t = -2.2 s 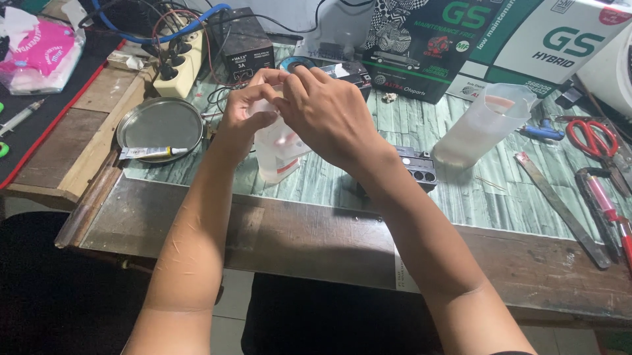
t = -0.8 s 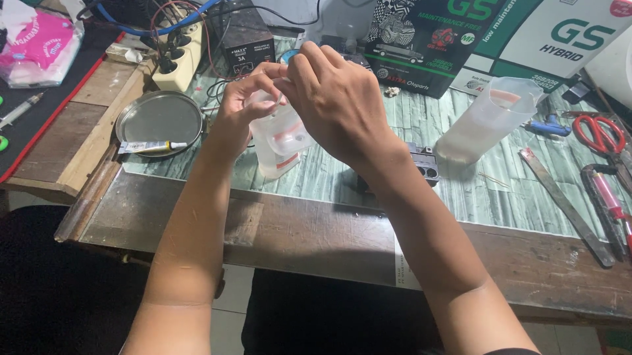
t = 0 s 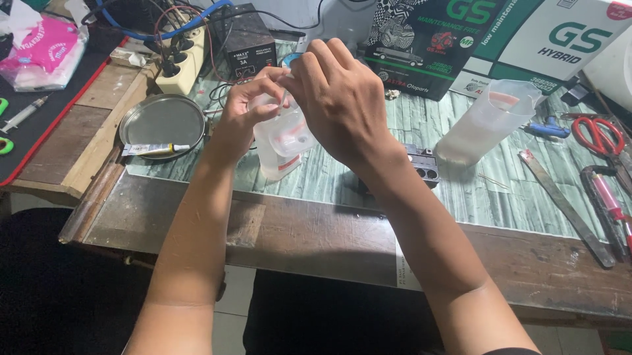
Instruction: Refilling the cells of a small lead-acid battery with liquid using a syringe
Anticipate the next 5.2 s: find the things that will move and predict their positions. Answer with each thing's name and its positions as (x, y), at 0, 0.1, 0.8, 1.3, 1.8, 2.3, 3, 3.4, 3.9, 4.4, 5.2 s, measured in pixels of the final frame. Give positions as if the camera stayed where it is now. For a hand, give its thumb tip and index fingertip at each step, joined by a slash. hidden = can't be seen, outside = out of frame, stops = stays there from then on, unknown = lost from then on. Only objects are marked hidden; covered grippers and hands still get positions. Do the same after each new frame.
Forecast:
thin clear syringe with white plunger: (286, 81) (287, 80) (298, 88) (409, 37) (476, 53) (523, 92) (478, 121) (471, 123) (468, 123) (460, 135) (456, 136)
left hand: (280, 107)/(284, 110) (281, 108)/(285, 112) (243, 92)/(277, 49) (236, 89)/(294, 98) (198, 73)/(255, 51) (463, 152)/(460, 97) (454, 145)/(452, 145) (448, 142)/(451, 147) (444, 141)/(447, 146) (435, 154)/(435, 159) (434, 150)/(431, 157)
right hand: (285, 68)/(308, 80) (287, 64)/(308, 81) (308, 47)/(332, 62) outside/(490, 3) outside outside (541, 51)/(528, 87) (523, 64)/(512, 99) (521, 71)/(507, 100) (509, 92)/(504, 119) (480, 128)/(480, 116)

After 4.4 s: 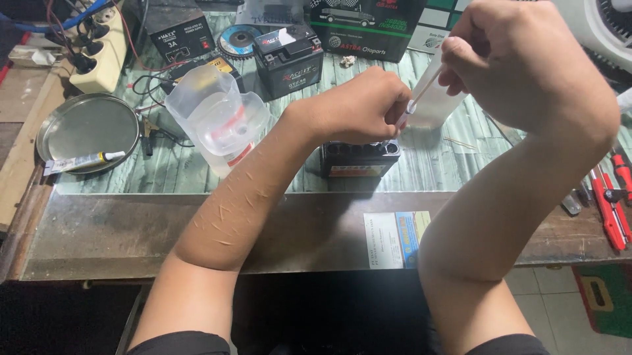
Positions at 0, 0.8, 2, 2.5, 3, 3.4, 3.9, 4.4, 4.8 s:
thin clear syringe with white plunger: (412, 105) (408, 106) (402, 109) (401, 110) (401, 113) (407, 95) (408, 99) (407, 99) (404, 113)
left hand: (390, 127)/(390, 133) (388, 124)/(385, 132) (387, 123)/(371, 127) (386, 125)/(375, 131) (388, 125)/(375, 125) (387, 127)/(375, 124) (388, 135)/(382, 128) (385, 133)/(376, 127) (393, 136)/(385, 138)
right hand: (456, 50)/(454, 82) (431, 95)/(429, 81) (427, 88)/(421, 89) (423, 85)/(418, 86) (417, 96)/(414, 87) (404, 112)/(412, 92) (408, 117)/(420, 99) (395, 118)/(415, 96) (424, 95)/(453, 108)

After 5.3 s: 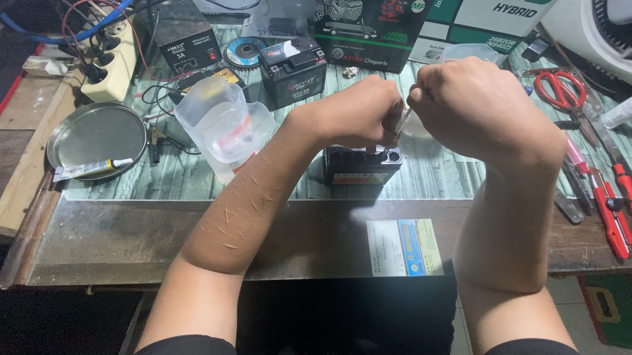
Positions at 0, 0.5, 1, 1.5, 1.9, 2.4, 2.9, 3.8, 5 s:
thin clear syringe with white plunger: (404, 120) (401, 120) (394, 124) (404, 115) (414, 107) (428, 94) (312, 60) (220, 73) (226, 81)
left hand: (391, 145)/(383, 144) (381, 136)/(383, 148) (383, 136)/(366, 134) (387, 148)/(387, 146) (382, 143)/(378, 141) (418, 109)/(400, 107) (317, 83)/(303, 55) (231, 93)/(214, 91) (232, 99)/(227, 101)
right hand: (427, 91)/(450, 113) (423, 96)/(430, 118) (407, 105)/(425, 134) (403, 123)/(420, 143) (393, 126)/(418, 150) (426, 82)/(452, 82) (371, 61)/(366, 73) (208, 67)/(255, 88) (221, 83)/(259, 96)

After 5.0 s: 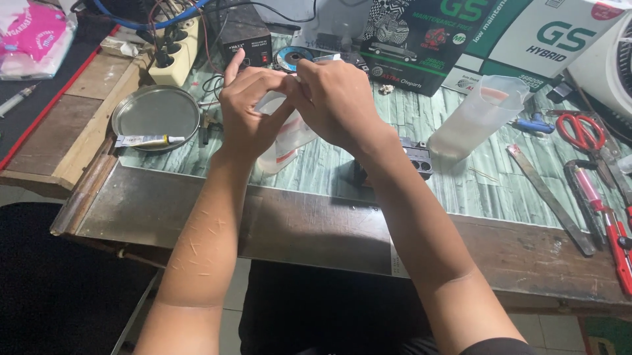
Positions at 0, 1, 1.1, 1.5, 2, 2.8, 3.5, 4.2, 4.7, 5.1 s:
thin clear syringe with white plunger: (295, 78) (285, 76) (285, 75) (285, 76) (287, 76) (285, 81) (285, 88) (288, 87) (288, 87) (289, 82)
left hand: (303, 92)/(294, 94) (297, 92)/(286, 97) (296, 92)/(286, 97) (294, 90)/(282, 98) (292, 87)/(283, 96) (294, 94)/(278, 94) (293, 95)/(280, 96) (289, 97)/(280, 99) (288, 97)/(279, 99) (277, 87)/(292, 74)
right hand: (288, 80)/(318, 95) (288, 81)/(309, 98) (287, 81)/(307, 97) (293, 84)/(307, 95) (295, 85)/(314, 94) (298, 73)/(315, 87) (305, 69)/(317, 83) (309, 64)/(323, 81) (309, 67)/(323, 82) (308, 49)/(332, 69)

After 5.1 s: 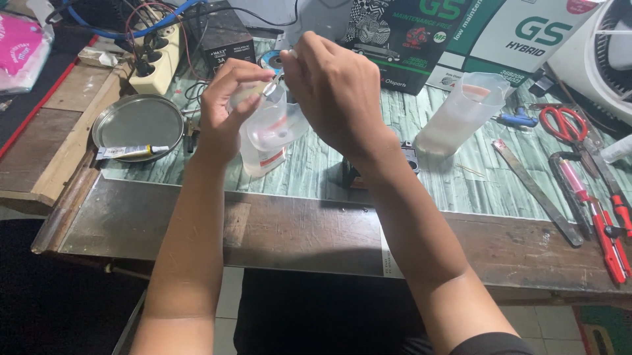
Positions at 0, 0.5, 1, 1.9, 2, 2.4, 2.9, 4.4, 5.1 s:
thin clear syringe with white plunger: (271, 87) (320, 63) (441, 92) (479, 133) (474, 133) (459, 131) (438, 128) stops
left hand: (257, 93)/(274, 78) (232, 88)/(250, 73) (229, 86)/(245, 78) (244, 88)/(254, 83) (244, 89)/(255, 84) (245, 89)/(255, 84) (242, 90)/(255, 86) (476, 91)/(440, 125) (473, 94)/(470, 123)
right hand: (287, 53)/(313, 73) (362, 17)/(381, 47) (542, 34)/(514, 72) (569, 95)/(548, 122) (555, 95)/(545, 120) (525, 94)/(521, 115) (442, 100)/(435, 101) (411, 137)/(405, 129) (424, 134)/(413, 129)

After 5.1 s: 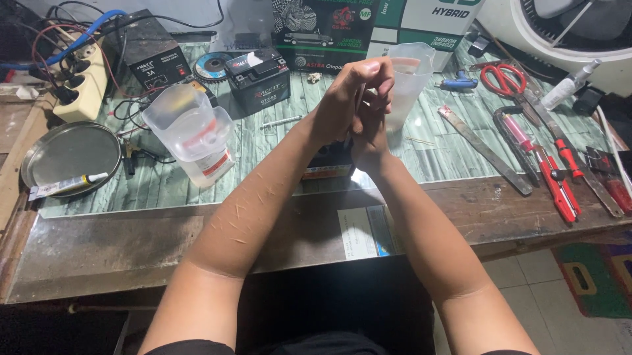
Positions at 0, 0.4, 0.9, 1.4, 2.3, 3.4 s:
thin clear syringe with white plunger: (359, 104) (357, 114) (356, 117) (355, 115) (359, 113) (367, 121)
left hand: (376, 67)/(386, 96) (375, 71)/(386, 92) (375, 75)/(389, 97) (375, 81)/(385, 97) (375, 90)/(377, 108) (386, 104)/(376, 127)
right hand: (355, 114)/(346, 111) (352, 116)/(346, 134) (384, 105)/(357, 116) (386, 106)/(355, 122) (415, 87)/(394, 82) (415, 88)/(379, 90)

